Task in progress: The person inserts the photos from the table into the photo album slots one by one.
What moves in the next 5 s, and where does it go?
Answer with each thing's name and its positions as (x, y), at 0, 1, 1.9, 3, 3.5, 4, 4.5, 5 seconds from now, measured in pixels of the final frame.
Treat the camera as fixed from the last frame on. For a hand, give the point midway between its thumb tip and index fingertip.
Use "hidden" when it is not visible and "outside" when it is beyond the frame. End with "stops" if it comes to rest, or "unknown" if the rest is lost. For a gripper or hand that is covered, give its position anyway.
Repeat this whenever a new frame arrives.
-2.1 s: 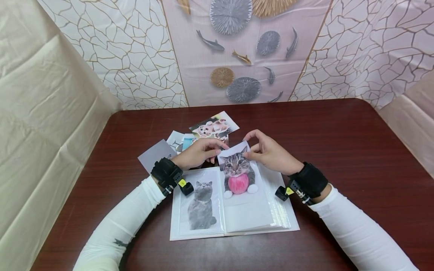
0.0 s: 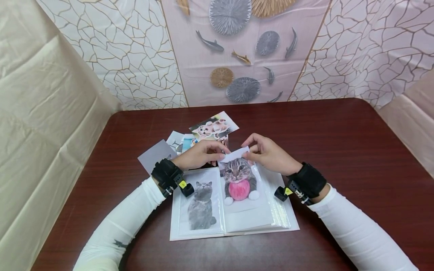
photo of tabby cat with pink ball: (239, 181) (240, 186) (241, 190) (242, 193) (241, 193) (238, 192) (229, 190) hidden
left hand: (231, 155) (233, 158) (234, 160) (235, 163) (236, 158) (233, 159) (224, 158) (212, 156)
right hand: (247, 152) (248, 153) (247, 155) (246, 153) (243, 148) (239, 146) (236, 153) (237, 161)

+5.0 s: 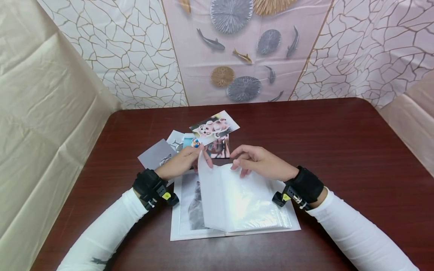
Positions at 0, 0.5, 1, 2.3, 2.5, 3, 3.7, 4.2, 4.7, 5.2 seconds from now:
left hand: (213, 156) (206, 159) (203, 165) (205, 174) stops
right hand: (238, 161) (237, 165) (237, 166) (231, 148) (229, 139) (224, 126) (219, 124) (218, 126) (220, 125) (224, 123)

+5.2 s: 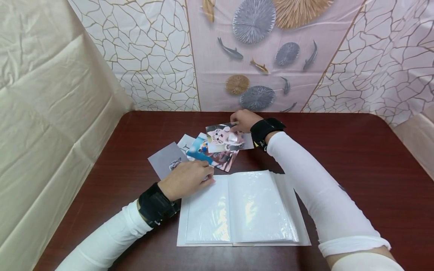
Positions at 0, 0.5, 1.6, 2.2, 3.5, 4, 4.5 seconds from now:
photo of pink-white kitten: (229, 137) (231, 135) (225, 139) (222, 144) (217, 143) (220, 144) (220, 142)
left hand: (218, 180) (218, 179) (218, 171) (218, 165) (204, 153) (205, 165) (206, 178)
right hand: (236, 130) (240, 125) (242, 135) (240, 143) (233, 144) (239, 142) (241, 142)

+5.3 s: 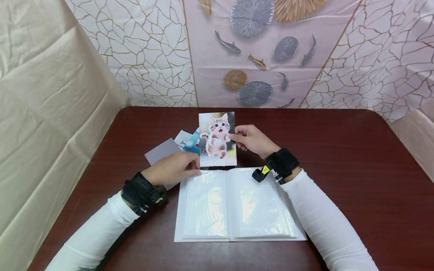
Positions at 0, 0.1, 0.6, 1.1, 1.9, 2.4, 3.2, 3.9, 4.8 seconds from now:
photo of pink-white kitten: (218, 139) (218, 140) (219, 139) (219, 139) (218, 140) (216, 139) (213, 142) (210, 145) (207, 147)
right hand: (237, 139) (238, 139) (238, 139) (238, 139) (237, 140) (236, 139) (232, 140) (228, 143) (227, 146)

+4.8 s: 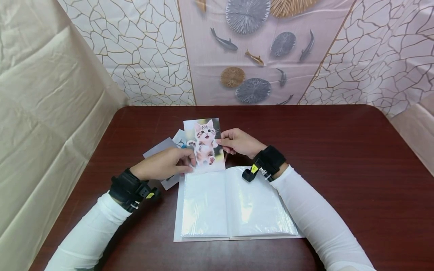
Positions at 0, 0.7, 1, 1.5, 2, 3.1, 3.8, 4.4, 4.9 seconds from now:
photo of pink-white kitten: (205, 146) (205, 145) (204, 146) (205, 147) (205, 149) (206, 152) (207, 154) stops
right hand: (225, 145) (225, 144) (225, 145) (225, 147) (222, 127) (222, 132) (222, 135) stops

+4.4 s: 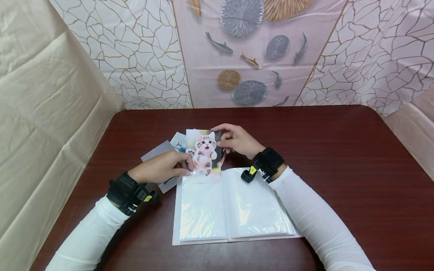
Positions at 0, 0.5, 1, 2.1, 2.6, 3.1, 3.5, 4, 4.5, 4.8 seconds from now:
photo of pink-white kitten: (203, 157) (203, 158) (204, 160) (204, 163) (204, 165) (204, 166) (204, 168) stops
right hand: (218, 137) (218, 138) (219, 139) (219, 142) (218, 142) (217, 143) stops

